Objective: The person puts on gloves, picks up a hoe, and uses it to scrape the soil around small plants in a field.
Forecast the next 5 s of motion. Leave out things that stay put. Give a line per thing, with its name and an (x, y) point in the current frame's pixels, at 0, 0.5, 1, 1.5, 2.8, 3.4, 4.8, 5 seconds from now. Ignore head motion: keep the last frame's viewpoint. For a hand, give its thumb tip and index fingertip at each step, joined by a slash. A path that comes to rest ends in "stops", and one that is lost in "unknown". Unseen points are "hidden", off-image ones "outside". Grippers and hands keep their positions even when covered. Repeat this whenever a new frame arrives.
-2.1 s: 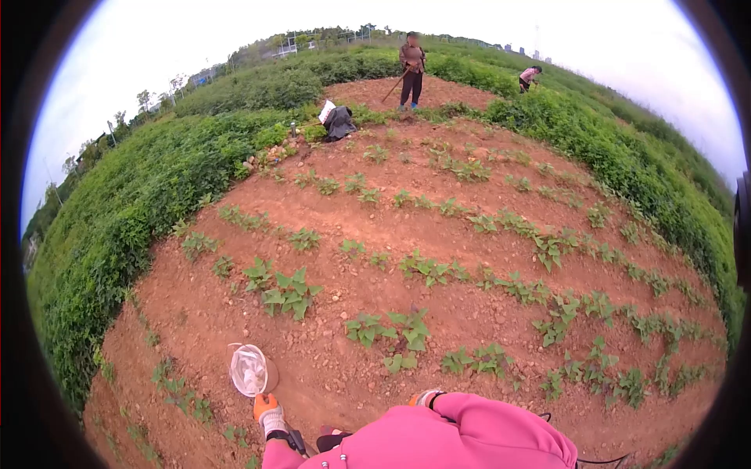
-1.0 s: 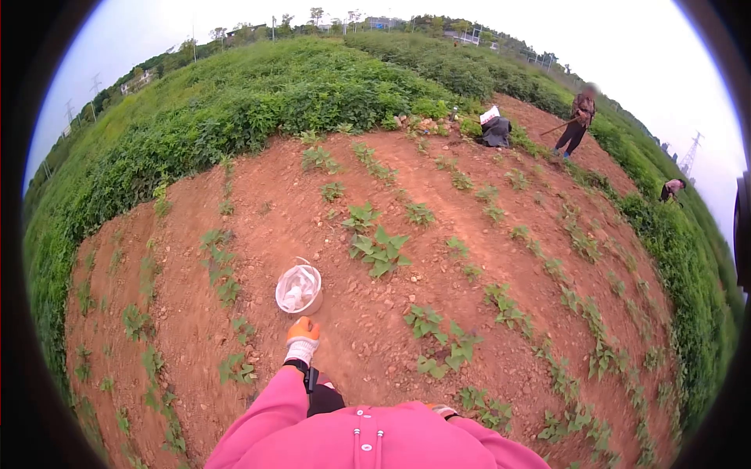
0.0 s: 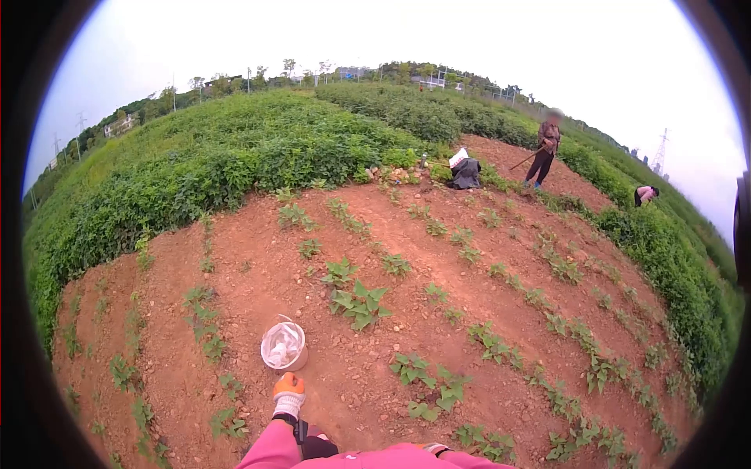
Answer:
orange and white work glove: (433, 448) (428, 448) (428, 449) (427, 449) (437, 448) (409, 425) (328, 403) (329, 404)
left hand: (301, 381)/(294, 380) (300, 380)/(294, 379) (292, 373)/(294, 377) (296, 373)/(298, 375) (306, 376)/(309, 379) (309, 377)/(312, 381) (298, 379)/(301, 379) (299, 379)/(302, 381)
right hand: (412, 456)/(414, 453) (410, 455)/(410, 452) (410, 455)/(413, 453) (409, 455)/(411, 452) (418, 456)/(422, 454) (389, 427)/(389, 423) (309, 394)/(298, 382) (310, 392)/(300, 382)

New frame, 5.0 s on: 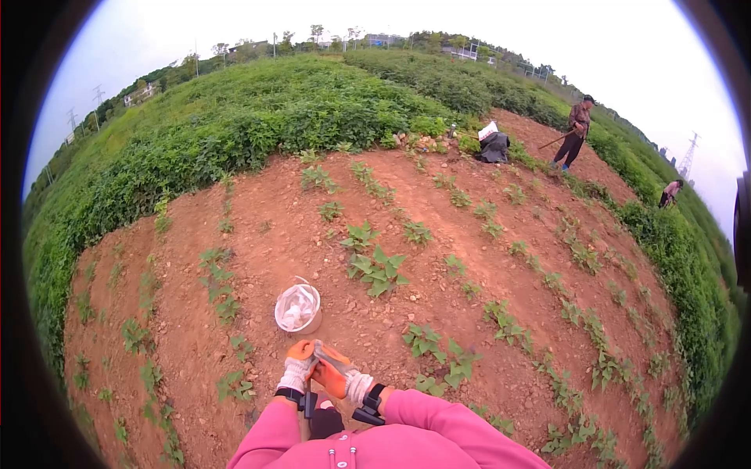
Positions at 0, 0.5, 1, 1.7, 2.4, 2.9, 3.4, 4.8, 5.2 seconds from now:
wooden-handled hoe: hidden (307, 419) (305, 420) (307, 419) (301, 413) (308, 413) hidden hidden (305, 391)
left hand: (310, 344)/(313, 346) (307, 341)/(311, 344) (307, 342)/(312, 345) (305, 342)/(310, 342) (300, 339)/(302, 337) (304, 339)/(309, 341) (306, 341)/(310, 341) (353, 362)/(355, 370) (312, 334)/(312, 338)
right hand: (320, 360)/(311, 348) (321, 362)/(315, 343) (316, 360)/(313, 346) (316, 371)/(306, 357) (313, 376)/(310, 361) (319, 362)/(308, 364) (321, 370)/(315, 362) unknown

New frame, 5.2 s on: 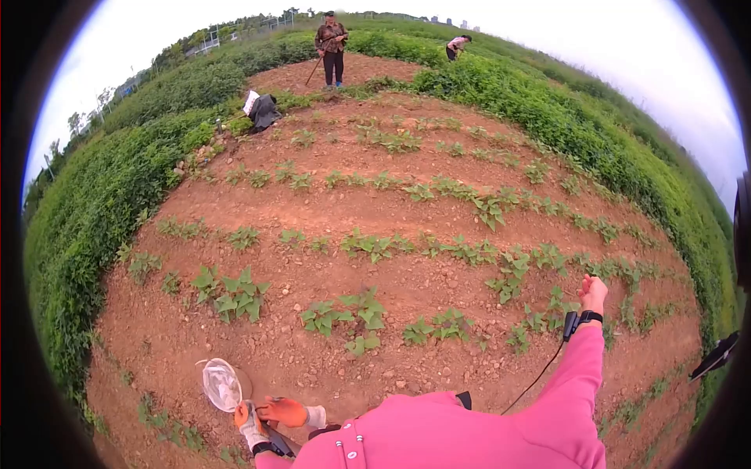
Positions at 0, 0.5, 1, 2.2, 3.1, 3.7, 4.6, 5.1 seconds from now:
right hand: (591, 277)/(591, 274) (351, 170)/(349, 163) (388, 414)/(371, 407) outside outside outside outside outside

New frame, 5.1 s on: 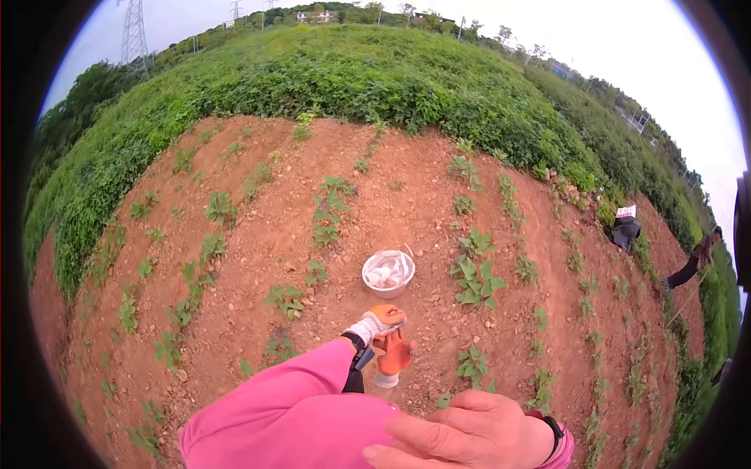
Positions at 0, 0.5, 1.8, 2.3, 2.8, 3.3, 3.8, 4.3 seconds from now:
right hand: (415, 447)/(387, 450) (427, 454)/(395, 468) (351, 339)/(349, 334) (347, 343)/(343, 338) (341, 345)/(334, 337) (387, 257)/(401, 221) (353, 338)/(353, 323) (346, 357)/(339, 343)

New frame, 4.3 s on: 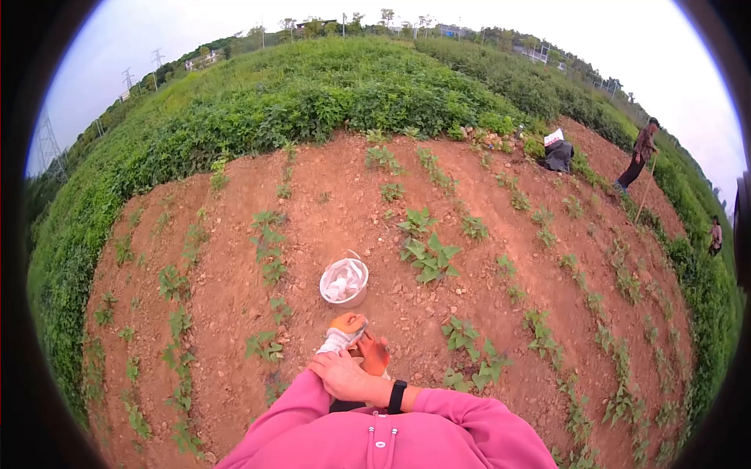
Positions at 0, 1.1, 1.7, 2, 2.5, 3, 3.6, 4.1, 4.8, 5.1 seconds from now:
orange and white work glove: (374, 355) (380, 356) (378, 356) (377, 356) (371, 363) (374, 365) (374, 366) (376, 354) (353, 362) (358, 357)
left hand: (361, 324)/(359, 316) (383, 339)/(367, 326) (366, 319)/(364, 321) (363, 319)/(361, 321) (362, 321)/(359, 321) (368, 324)/(364, 324) (360, 324)/(358, 325) (352, 324)/(353, 326) (354, 338)/(366, 354) (362, 337)/(369, 343)
right hand: (327, 377)/(314, 367) (340, 380)/(328, 373) (336, 382)/(326, 376) (334, 384)/(324, 375) (385, 340)/(390, 327) (393, 359)/(388, 364) (384, 375)/(377, 379) (410, 355)/(409, 353) (392, 324)/(394, 322) (363, 331)/(361, 329)

